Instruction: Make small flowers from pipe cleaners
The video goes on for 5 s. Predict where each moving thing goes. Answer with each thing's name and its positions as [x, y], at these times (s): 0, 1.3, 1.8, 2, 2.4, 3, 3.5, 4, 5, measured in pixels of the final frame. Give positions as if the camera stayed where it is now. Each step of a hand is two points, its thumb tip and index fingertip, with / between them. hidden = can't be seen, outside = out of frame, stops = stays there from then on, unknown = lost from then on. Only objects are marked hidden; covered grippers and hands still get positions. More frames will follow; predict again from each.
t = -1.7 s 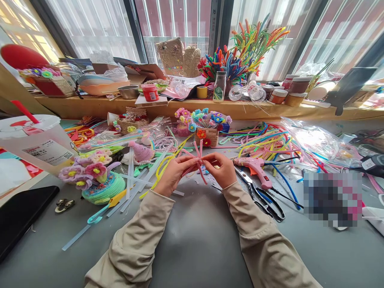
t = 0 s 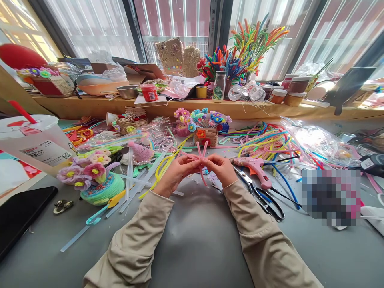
pink pipe cleaner bundle: [201, 161] [205, 168] [200, 163] [199, 162] [200, 162] [201, 162] [203, 167] stops
left hand: [201, 163]/[202, 161] [205, 171]/[203, 172] [198, 161]/[199, 159] [198, 161]/[200, 161] [198, 162]/[199, 162] [201, 163]/[203, 160] [203, 169]/[203, 166] stops
right hand: [202, 161]/[203, 165] [212, 153]/[213, 155] [208, 156]/[207, 156] [204, 159]/[206, 159] [202, 161]/[203, 163] [206, 157]/[208, 158] [208, 156]/[209, 153] [210, 156]/[207, 152] [214, 152]/[214, 151]

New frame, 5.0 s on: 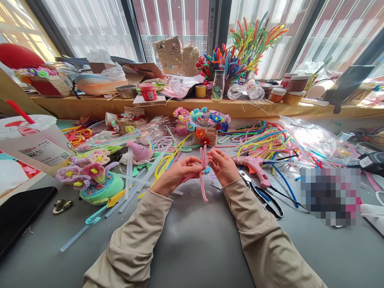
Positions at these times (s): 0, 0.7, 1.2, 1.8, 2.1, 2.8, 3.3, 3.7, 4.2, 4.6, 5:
pink pipe cleaner bundle: [203, 168] [202, 164] [205, 159] [206, 158] [206, 159] [203, 161] [199, 166] [199, 164] [192, 156] stops
left hand: [203, 169]/[202, 164] [201, 165]/[199, 162] [204, 169]/[200, 160] [202, 164]/[198, 159] [198, 160]/[194, 154] [197, 158]/[194, 157] [195, 159]/[192, 152] [197, 157]/[203, 157] [192, 155]/[193, 152] [193, 156]/[193, 154] [194, 157]/[188, 156]
right hand: [213, 152]/[213, 151] [210, 153]/[210, 150] [206, 156]/[204, 158] [205, 158]/[203, 160] [204, 158]/[203, 161] [199, 159]/[199, 163] [193, 171]/[196, 179] [194, 170]/[197, 175] [201, 160]/[198, 165] stops

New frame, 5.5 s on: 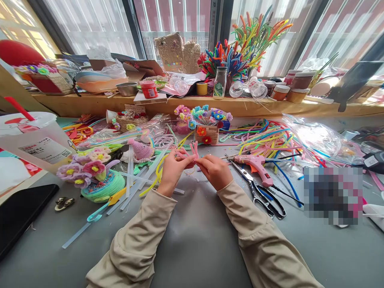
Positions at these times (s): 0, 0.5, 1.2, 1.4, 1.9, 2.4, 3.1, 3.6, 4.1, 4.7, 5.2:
pink pipe cleaner bundle: [194, 157] [197, 156] [197, 156] [197, 155] [198, 157] [198, 156] [199, 156] [199, 155] [204, 151] [204, 152] [199, 153]
left hand: [195, 156]/[187, 154] [198, 157]/[191, 153] [196, 156]/[188, 149] [196, 155]/[186, 149] [197, 158]/[188, 150] [196, 157]/[187, 150] [198, 157]/[189, 152] [196, 155]/[190, 154] [202, 156]/[199, 157] [204, 162]/[204, 165] [198, 155]/[199, 155]
right hand: [197, 163]/[195, 163] [203, 160]/[200, 161] [198, 162]/[197, 164] [201, 159]/[199, 160] [200, 162]/[198, 163] [200, 159]/[198, 162] [201, 158]/[199, 162] [201, 156]/[199, 159] [207, 152]/[205, 155] [208, 152]/[205, 156] [202, 158]/[200, 162]

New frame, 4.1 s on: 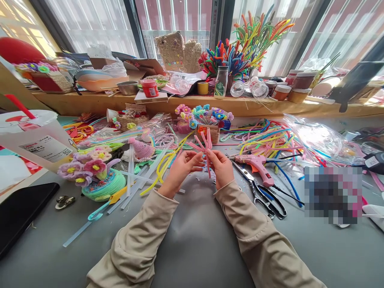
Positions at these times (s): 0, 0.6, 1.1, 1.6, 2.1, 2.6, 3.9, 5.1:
pink pipe cleaner bundle: [205, 150] [205, 152] [200, 152] [195, 153] [192, 152] [194, 152] [195, 152] [199, 156]
left hand: [203, 156]/[200, 157] [205, 161]/[205, 165] [199, 155]/[199, 155] [194, 153]/[195, 155] [193, 152]/[195, 157] [195, 151]/[196, 153] [195, 152]/[195, 153] [199, 157]/[196, 155]
right hand: [208, 151]/[206, 155] [209, 151]/[206, 155] [203, 158]/[201, 161] [198, 159]/[197, 163] [197, 159]/[193, 163] [199, 157]/[196, 164] [203, 158]/[202, 159] [203, 163]/[201, 164]

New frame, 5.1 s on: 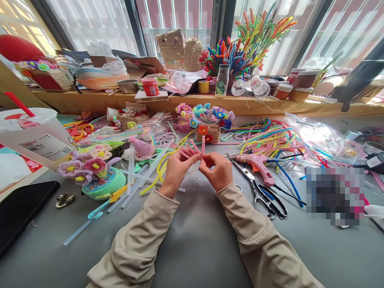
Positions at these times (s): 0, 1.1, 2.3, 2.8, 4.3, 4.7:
left hand: [200, 156]/[197, 154] [199, 155]/[199, 157] [202, 156]/[205, 159] [207, 163]/[207, 169] [202, 156]/[202, 158] [200, 155]/[200, 160]
right hand: [204, 162]/[201, 163] [201, 159]/[198, 163] [207, 156]/[204, 156] [208, 156]/[205, 156] [203, 155]/[202, 161] [202, 155]/[201, 161]

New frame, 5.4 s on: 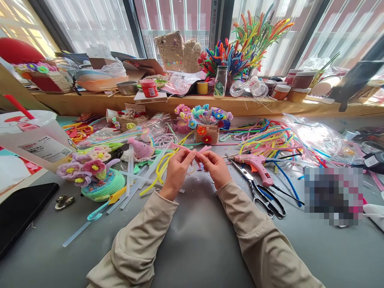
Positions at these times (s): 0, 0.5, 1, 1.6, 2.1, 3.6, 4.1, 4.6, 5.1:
pink pipe cleaner bundle: [196, 154] [195, 156] [196, 155] [199, 155] [198, 155] [205, 159] [204, 158] stops
left hand: [195, 153]/[196, 160] [195, 153]/[198, 154] [197, 153]/[198, 154] [199, 160]/[201, 152] [196, 158]/[197, 154] [200, 161]/[203, 160] [204, 162]/[201, 159] [202, 160]/[204, 161] [201, 157]/[201, 162]
right hand: [200, 156]/[198, 160] [206, 152]/[207, 151] [199, 159]/[198, 158] [203, 156]/[203, 158] [203, 158]/[198, 148] [207, 154]/[207, 156] stops

